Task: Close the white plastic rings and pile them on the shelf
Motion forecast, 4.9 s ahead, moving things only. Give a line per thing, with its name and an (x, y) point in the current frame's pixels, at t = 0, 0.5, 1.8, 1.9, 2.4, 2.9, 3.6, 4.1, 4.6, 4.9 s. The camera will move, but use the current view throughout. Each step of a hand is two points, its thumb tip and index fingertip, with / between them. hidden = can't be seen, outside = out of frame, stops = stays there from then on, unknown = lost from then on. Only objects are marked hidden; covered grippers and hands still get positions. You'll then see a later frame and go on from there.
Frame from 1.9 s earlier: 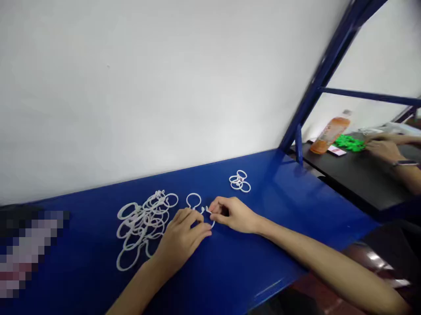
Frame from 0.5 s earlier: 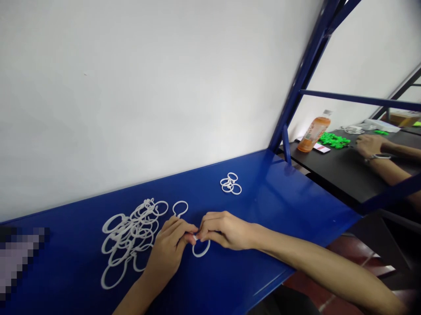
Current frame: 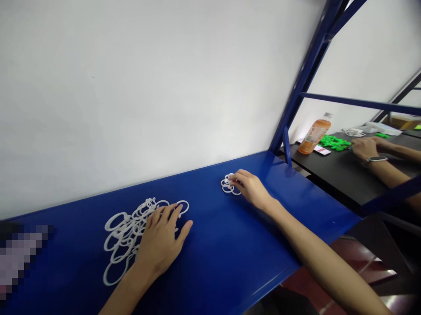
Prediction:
white plastic ring: (182, 207) (183, 213) (199, 225) (200, 228) (203, 238) (227, 190) (228, 186) stops
white plastic ring: hidden hidden hidden hidden hidden hidden (180, 227) (195, 233) (202, 247) (209, 216)
left hand: (188, 221)/(183, 207) (184, 221)/(185, 221) (190, 221)/(188, 227) (190, 222)/(188, 227) (191, 229)/(193, 237) (186, 230)/(188, 220) (185, 225)/(187, 218) (190, 225)/(192, 221) (190, 229)/(194, 239) (188, 221)/(189, 217)
right hand: (230, 182)/(227, 182) (241, 182)/(236, 181) (198, 245)/(194, 221) (199, 240)/(193, 227) (201, 233)/(200, 236) (227, 185)/(222, 185) (232, 179)/(229, 178) (198, 227)/(198, 224) (205, 241)/(203, 247) (210, 210)/(204, 214)

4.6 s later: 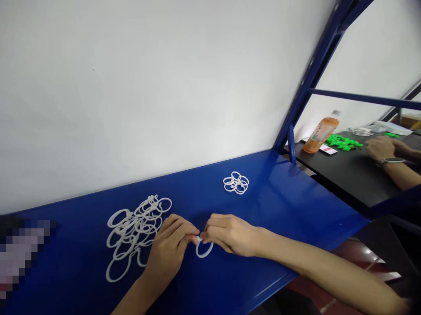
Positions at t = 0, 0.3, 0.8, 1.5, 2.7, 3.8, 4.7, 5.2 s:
white plastic ring: (205, 247) (212, 216) (238, 180) (237, 182) (239, 182) hidden hidden hidden
white plastic ring: (164, 205) (164, 205) (177, 209) (199, 214) (196, 218) (204, 238) (244, 169) (240, 176)
left hand: (192, 228)/(197, 238) (190, 220)/(191, 215) (176, 216)/(179, 215) (192, 224)/(198, 221) (192, 227)/(196, 225) (195, 228)/(196, 234) (164, 209)/(161, 199) (165, 214)/(167, 210)
right hand: (207, 240)/(205, 246) (213, 209)/(206, 213) (237, 174)/(235, 174) (212, 200)/(207, 194) (237, 180)/(236, 181) (205, 234)/(203, 236) (246, 167)/(243, 166) (242, 171)/(241, 174)

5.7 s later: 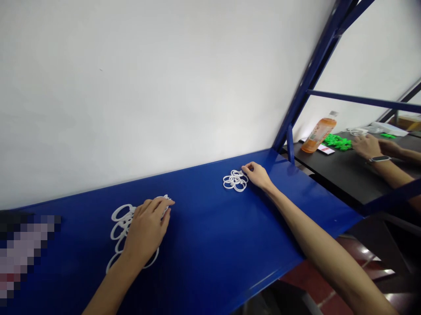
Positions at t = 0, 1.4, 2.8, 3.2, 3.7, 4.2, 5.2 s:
white plastic ring: hidden (187, 216) (246, 164) (248, 170) (247, 174) (246, 171) (245, 175)
left hand: (169, 209)/(173, 203) (197, 219)/(195, 207) (173, 209)/(168, 205) (166, 212)/(167, 209) (171, 209)/(169, 209) (170, 210)/(168, 209) (173, 208)/(172, 206)
right hand: (243, 167)/(244, 170) (199, 213)/(199, 216) (248, 167)/(245, 166) (252, 172)/(246, 172) (251, 172)/(245, 173) (251, 168)/(246, 168) (245, 166)/(242, 162)

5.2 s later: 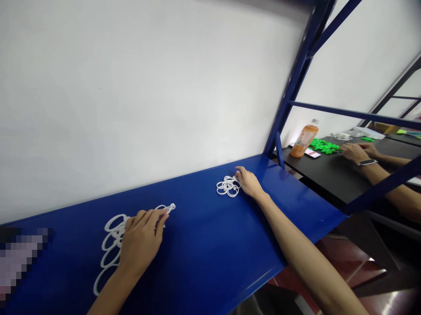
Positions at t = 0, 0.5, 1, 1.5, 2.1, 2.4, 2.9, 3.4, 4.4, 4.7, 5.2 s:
white plastic ring: (165, 210) (172, 210) (183, 221) (188, 216) (192, 213) (192, 216) (190, 229) (193, 239) (238, 182) (240, 184) (243, 184)
white plastic ring: hidden (167, 210) (175, 219) (183, 220) (173, 224) (172, 223) (172, 223) (172, 223) (175, 224) (174, 224) (178, 224)
left hand: (167, 215)/(166, 214) (165, 211)/(165, 212) (171, 214)/(173, 214) (177, 216)/(177, 214) (178, 221)/(179, 212) (184, 223)/(186, 219) (184, 224)/(186, 219) (186, 227)/(186, 234) (182, 226)/(178, 213) (183, 224)/(177, 210) (186, 227)/(178, 212)
right hand: (238, 172)/(235, 168) (238, 171)/(235, 168) (234, 169)/(232, 165) (194, 224)/(192, 220) (194, 212)/(196, 209) (192, 220)/(190, 209) (190, 223)/(190, 223) (192, 232)/(190, 238) (245, 191)/(245, 187) (246, 186)/(245, 183) (188, 215)/(190, 213)

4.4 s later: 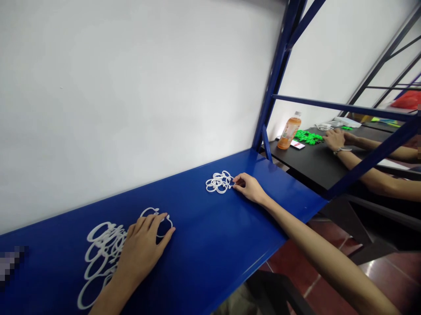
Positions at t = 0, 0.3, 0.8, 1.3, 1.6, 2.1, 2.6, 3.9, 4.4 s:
white plastic ring: (164, 226) (163, 225) (166, 225) (175, 225) (173, 230) (176, 226) (174, 232) (228, 181) (222, 185)
white plastic ring: (149, 215) (149, 215) (149, 215) (149, 215) (149, 215) (149, 215) (149, 215) (153, 218) (158, 214)
left hand: (172, 227)/(167, 214) (173, 225)/(166, 211) (175, 227)/(167, 213) (171, 224)/(168, 212) (169, 223)/(168, 218) (168, 221)/(165, 223) (172, 226)/(168, 227) (158, 224)/(154, 217) (160, 222)/(159, 222)
right hand: (234, 185)/(234, 182) (235, 181)/(234, 178) (176, 216)/(179, 213) (178, 219)/(179, 220) (174, 227)/(176, 227) (168, 249)/(170, 225) (177, 230)/(175, 231) (229, 180)/(226, 181) (222, 182)/(218, 181)

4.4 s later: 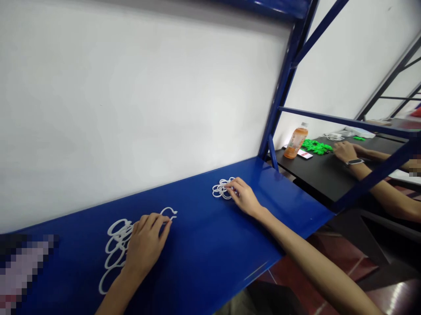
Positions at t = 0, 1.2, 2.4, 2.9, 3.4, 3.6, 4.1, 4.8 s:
white plastic ring: (168, 215) (184, 231) (186, 237) (196, 221) (227, 191) (228, 197) (226, 200) (225, 201)
white plastic ring: hidden hidden hidden hidden hidden hidden (151, 227) (183, 219)
left hand: (170, 222)/(169, 223) (178, 224)/(176, 223) (178, 232)/(179, 238) (174, 227)/(175, 225) (153, 226)/(154, 226) (155, 227)/(153, 228) (155, 217)/(153, 219) (178, 230)/(175, 216)
right hand: (228, 188)/(224, 188) (186, 224)/(186, 226) (188, 229)/(185, 232) (199, 214)/(195, 215) (230, 188)/(229, 190) (230, 189)/(229, 190) (228, 188)/(227, 191) (185, 215)/(184, 216)

